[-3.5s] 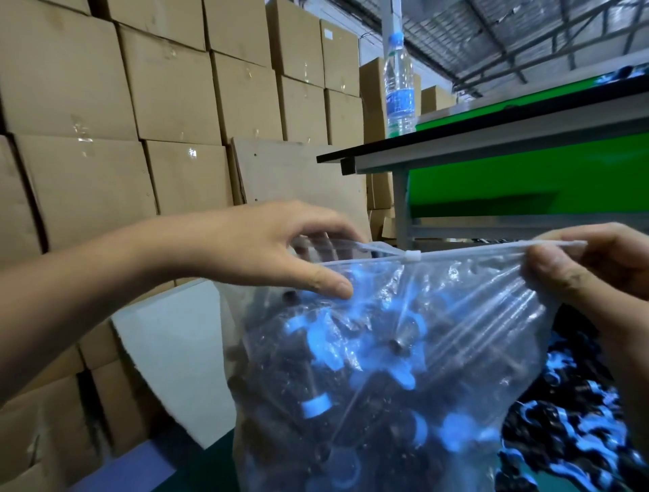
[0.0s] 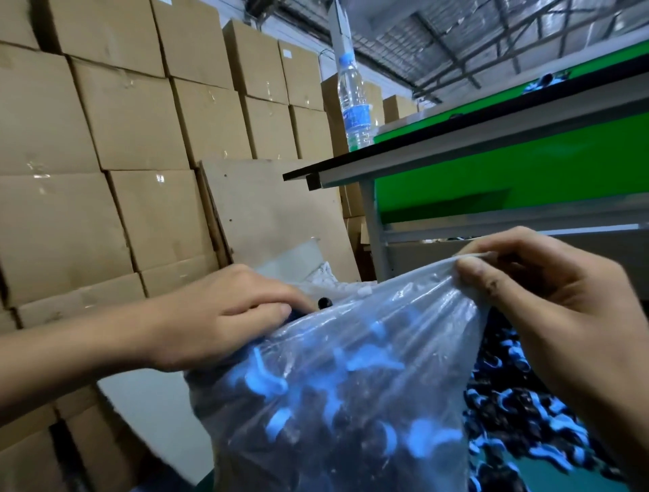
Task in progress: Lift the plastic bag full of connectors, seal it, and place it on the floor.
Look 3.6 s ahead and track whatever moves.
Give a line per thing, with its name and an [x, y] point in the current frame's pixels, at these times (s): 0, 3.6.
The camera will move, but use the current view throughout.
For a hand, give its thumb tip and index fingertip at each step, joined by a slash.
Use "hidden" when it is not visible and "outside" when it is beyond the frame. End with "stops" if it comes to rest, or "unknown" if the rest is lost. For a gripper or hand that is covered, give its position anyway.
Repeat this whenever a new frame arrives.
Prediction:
clear plastic zip bag of connectors: [340, 396] [306, 430]
right hand: [461, 270]/[458, 259] [304, 308]/[310, 314]

